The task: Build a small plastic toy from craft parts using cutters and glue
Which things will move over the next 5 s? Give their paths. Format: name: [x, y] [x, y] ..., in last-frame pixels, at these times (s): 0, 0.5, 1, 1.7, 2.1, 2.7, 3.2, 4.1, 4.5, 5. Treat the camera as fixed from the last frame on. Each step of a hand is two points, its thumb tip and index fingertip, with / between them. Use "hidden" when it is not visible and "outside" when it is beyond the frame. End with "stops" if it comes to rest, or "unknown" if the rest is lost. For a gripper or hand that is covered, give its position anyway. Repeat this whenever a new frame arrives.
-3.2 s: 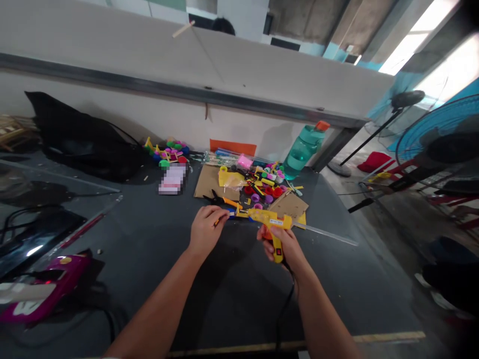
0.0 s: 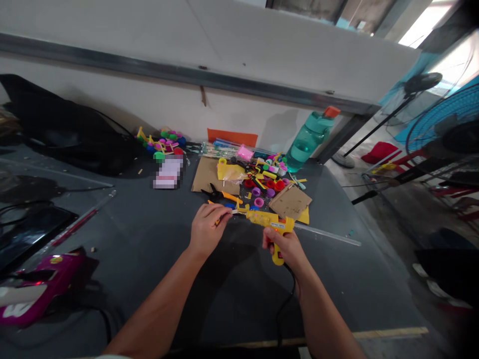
yellow hot glue gun: [272, 225] [272, 225] [286, 221] [300, 210] [296, 212] stops
small pale stick: [234, 211] [233, 211] [234, 213] [247, 213] [262, 219] [262, 220] [267, 217] [247, 207] stops
left hand: [229, 215]/[232, 210] [230, 215]/[232, 211] [231, 216]/[233, 212] [248, 219]/[246, 212] [264, 227]/[263, 223] [266, 225]/[265, 223] [267, 229]/[269, 227] [230, 213]/[231, 203] stops
right hand: [264, 228]/[266, 244] [264, 228]/[266, 244] [294, 217]/[287, 235] [297, 218]/[307, 213] [296, 221]/[304, 211] [288, 234]/[290, 225] [276, 224]/[271, 219] [253, 205]/[249, 206] [251, 207]/[249, 209] [251, 208]/[249, 211]

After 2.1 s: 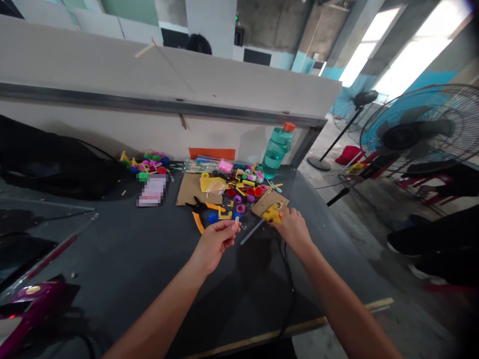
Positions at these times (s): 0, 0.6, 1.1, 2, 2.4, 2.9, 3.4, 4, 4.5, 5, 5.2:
small pale stick: [237, 220] [236, 220] [242, 218] [228, 214] [228, 215] [227, 216] [226, 214] [225, 213] hidden hidden hidden
left hand: [238, 226]/[239, 224] [239, 224]/[240, 222] [242, 229]/[245, 227] [213, 221]/[214, 212] stops
right hand: [273, 221]/[278, 211] [256, 228]/[256, 219] [250, 223]/[245, 219] [232, 211]/[230, 213] [231, 213]/[230, 215] [232, 214]/[230, 217] [231, 214]/[230, 217] [231, 214]/[229, 216] [232, 216]/[230, 209] [231, 214]/[229, 213] [231, 214]/[229, 214]

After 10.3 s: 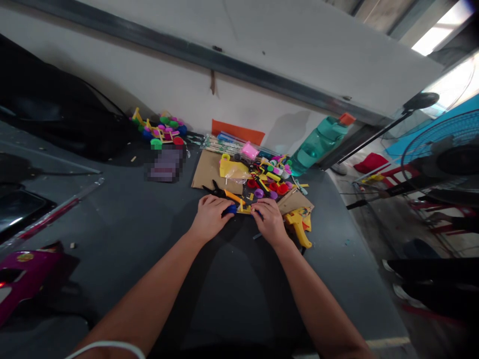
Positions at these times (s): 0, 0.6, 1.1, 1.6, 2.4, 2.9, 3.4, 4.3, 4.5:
yellow toy frame with blue wheels: [244, 209] [244, 209] [244, 209] [244, 211] [239, 214] [236, 213] stops
left hand: [233, 214]/[236, 205] [233, 214]/[235, 205] [233, 214]/[235, 205] [232, 213]/[236, 203] [226, 207]/[229, 198] [232, 216]/[233, 217] stops
right hand: [254, 211]/[250, 210] [253, 214]/[251, 206] [257, 211]/[254, 209] [257, 217]/[256, 203] [243, 231]/[250, 219] [239, 230]/[248, 222] [242, 226]/[243, 213] [245, 223]/[238, 217] [245, 223]/[238, 217]

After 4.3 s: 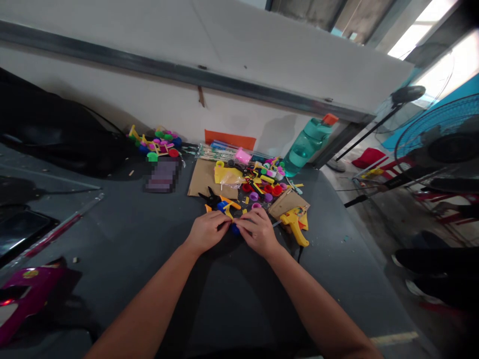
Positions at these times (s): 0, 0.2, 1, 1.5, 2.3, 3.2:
yellow toy frame with blue wheels: [229, 216] [229, 216] [231, 217] [239, 205] [216, 203] [180, 183]
left hand: [229, 223]/[231, 223] [228, 222]/[232, 223] [207, 206]/[209, 210] [210, 209]/[213, 208] [203, 210]/[205, 198] [182, 196]/[172, 188]
right hand: [240, 226]/[233, 222] [240, 226]/[233, 221] [235, 231]/[243, 225] [249, 215]/[252, 213] [233, 204]/[230, 197] [192, 173]/[181, 169]

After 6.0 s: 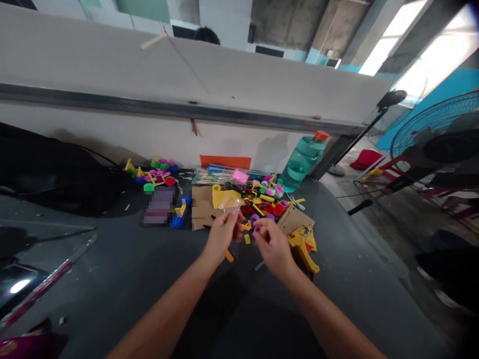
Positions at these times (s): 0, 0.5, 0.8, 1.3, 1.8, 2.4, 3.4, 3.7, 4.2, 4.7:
small pink plastic wheel: hidden hidden hidden hidden hidden hidden [212, 197] [212, 197] [220, 194] [230, 190]
left hand: [237, 211]/[243, 218] [254, 231]/[283, 236] [229, 216]/[255, 208] [233, 213]/[247, 210] [240, 221]/[235, 230] [225, 227]/[223, 228] [220, 227]/[217, 230] stops
right hand: [256, 232]/[253, 226] [253, 235]/[258, 207] [212, 316]/[225, 239] [223, 283]/[235, 229] [271, 256]/[265, 242] [246, 224]/[237, 214] [225, 192]/[227, 191] [215, 194]/[216, 193] [209, 196]/[208, 194] [233, 188]/[229, 189]

